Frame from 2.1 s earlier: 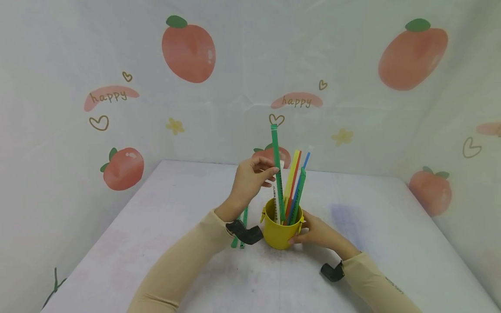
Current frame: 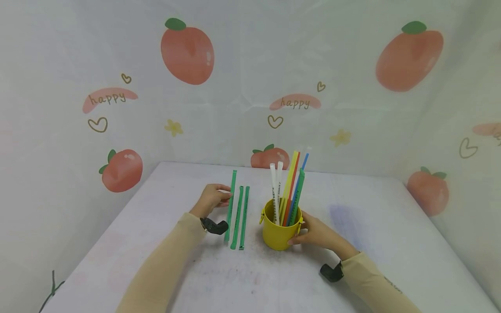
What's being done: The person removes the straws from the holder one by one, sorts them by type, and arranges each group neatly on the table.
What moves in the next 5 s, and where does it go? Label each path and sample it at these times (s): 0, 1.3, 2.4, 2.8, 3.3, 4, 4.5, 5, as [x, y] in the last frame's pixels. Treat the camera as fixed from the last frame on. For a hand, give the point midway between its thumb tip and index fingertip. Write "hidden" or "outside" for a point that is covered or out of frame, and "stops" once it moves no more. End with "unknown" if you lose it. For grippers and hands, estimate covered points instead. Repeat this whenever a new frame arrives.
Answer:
green wrapped straw: [231, 205] [231, 216] [231, 217] [231, 217] [232, 217] [232, 217] [232, 210] [232, 210]
left hand: [228, 194] [229, 205] [230, 206] [229, 206] [229, 206] [229, 206] [227, 202] [239, 189]

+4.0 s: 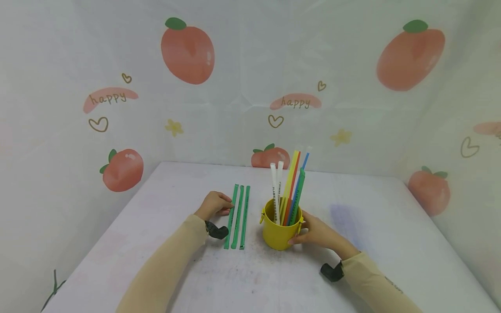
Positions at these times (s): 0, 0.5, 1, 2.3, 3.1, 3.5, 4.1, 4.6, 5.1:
left hand: [230, 205] [228, 202] [239, 188] [287, 195] [295, 201] [297, 203] [298, 208] [298, 210] [294, 202]

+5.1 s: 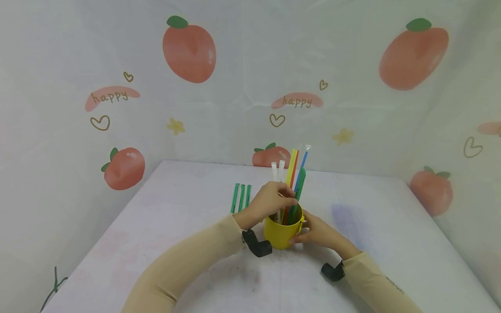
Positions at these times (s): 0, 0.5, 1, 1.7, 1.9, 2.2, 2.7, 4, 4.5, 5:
green wrapped straw: [297, 197] [284, 179] [266, 162] [241, 171] [237, 176] [231, 188] [225, 204] [224, 213] stops
left hand: [295, 201] [281, 177] [260, 152] [237, 159] [233, 164] [228, 176] [223, 192] [222, 202] stops

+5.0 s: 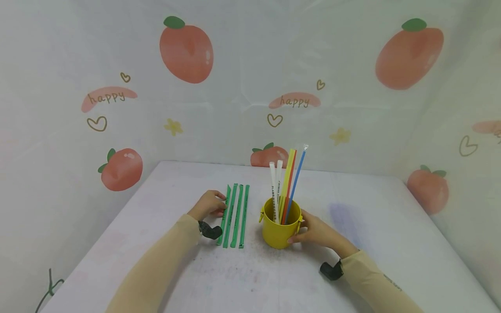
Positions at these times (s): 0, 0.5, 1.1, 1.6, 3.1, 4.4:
green wrapped straw: [224, 215] [224, 215] [224, 214] [224, 214] [226, 202] [226, 202]
left hand: [223, 205] [223, 205] [223, 206] [223, 205] [230, 187] [263, 185]

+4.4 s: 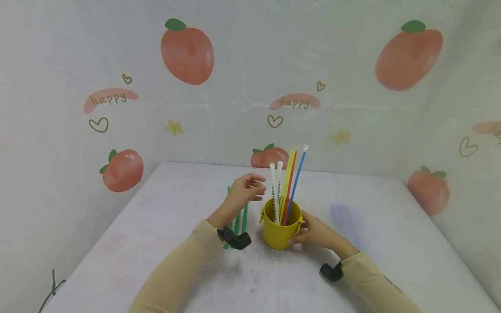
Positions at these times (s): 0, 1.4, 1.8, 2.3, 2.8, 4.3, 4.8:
white paper-wrapped straw: [275, 198] [275, 199] [274, 195] [266, 183] [246, 163] [221, 204] [218, 211]
left hand: [263, 185] [272, 194] [271, 190] [262, 175] [240, 154] [218, 188] [216, 195]

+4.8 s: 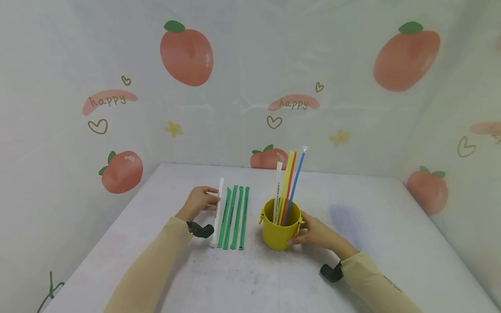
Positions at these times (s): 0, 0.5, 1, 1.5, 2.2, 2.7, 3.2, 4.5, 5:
white paper-wrapped straw: [218, 212] [218, 216] [217, 218] [218, 217] [218, 218] [218, 217] [218, 218] [223, 197] [223, 197]
left hand: [216, 196] [216, 203] [217, 204] [217, 205] [217, 204] [217, 205] [217, 204] [251, 181] [263, 184]

